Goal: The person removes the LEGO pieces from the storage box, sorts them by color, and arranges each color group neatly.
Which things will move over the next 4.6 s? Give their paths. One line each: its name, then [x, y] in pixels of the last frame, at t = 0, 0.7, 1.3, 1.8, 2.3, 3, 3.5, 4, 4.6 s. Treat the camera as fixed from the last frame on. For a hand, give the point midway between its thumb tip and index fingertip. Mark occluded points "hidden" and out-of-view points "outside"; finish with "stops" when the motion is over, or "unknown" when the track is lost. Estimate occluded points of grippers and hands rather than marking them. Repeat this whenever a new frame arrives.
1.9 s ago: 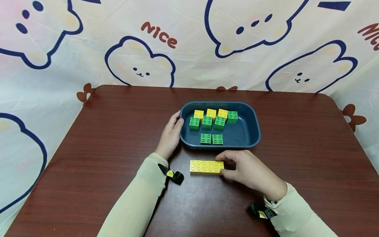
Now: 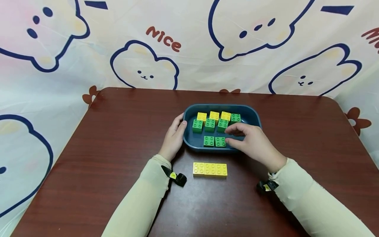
yellow square LEGO brick: [226, 117] [226, 117] [226, 117] [225, 116] [224, 117] [224, 117] [223, 117] [224, 120] [224, 127]
right hand: [222, 136] [225, 123] [224, 117] [224, 115] [222, 118] [222, 117] [221, 116] [223, 118] [224, 127]

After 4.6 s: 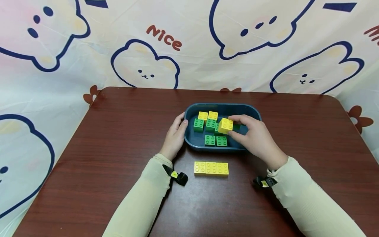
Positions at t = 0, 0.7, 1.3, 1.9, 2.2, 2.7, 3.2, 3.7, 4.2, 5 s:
yellow square LEGO brick: [226, 126] [229, 140] [234, 152] [237, 158] [237, 161] [236, 165] [235, 166] [235, 167] stops
right hand: [225, 126] [229, 140] [234, 152] [236, 158] [237, 161] [234, 164] [233, 166] [232, 167] [231, 168] [230, 169]

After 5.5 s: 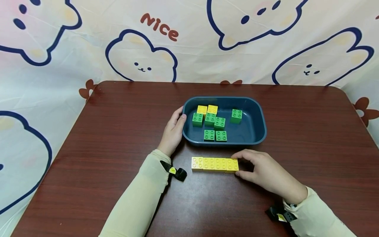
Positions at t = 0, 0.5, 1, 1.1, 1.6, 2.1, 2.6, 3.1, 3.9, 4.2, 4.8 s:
right hand: [229, 165] [229, 165] [229, 165] [229, 165] [228, 166] [228, 164] [229, 163] [234, 158] [238, 153] stops

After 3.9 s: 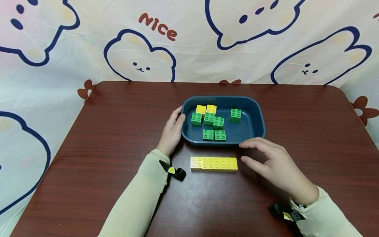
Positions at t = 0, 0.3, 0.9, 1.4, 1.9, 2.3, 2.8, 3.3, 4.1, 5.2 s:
right hand: [237, 153] [237, 152] [236, 151] [235, 151] [235, 147] [232, 142] [229, 136] [225, 132] [221, 123] [211, 114]

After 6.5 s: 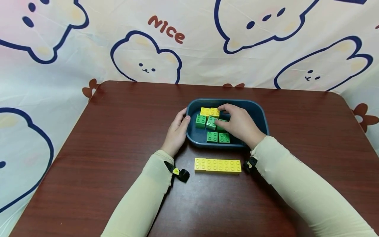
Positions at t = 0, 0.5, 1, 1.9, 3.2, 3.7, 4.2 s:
yellow square LEGO brick: [214, 113] [214, 112] [215, 117] [215, 120] [216, 121] [219, 123] [222, 124]
right hand: [212, 116] [212, 114] [213, 115] [211, 118] [212, 120] [216, 122] [220, 123]

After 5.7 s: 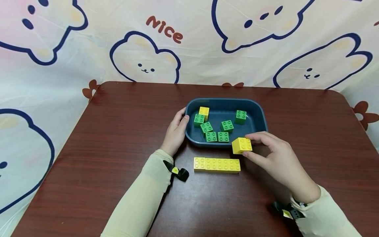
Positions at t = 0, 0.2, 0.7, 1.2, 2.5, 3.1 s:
yellow square LEGO brick: [242, 145] [245, 148] [251, 156] [248, 162] [245, 166] [245, 165]
right hand: [241, 146] [243, 149] [249, 158] [246, 163] [241, 167] [241, 167]

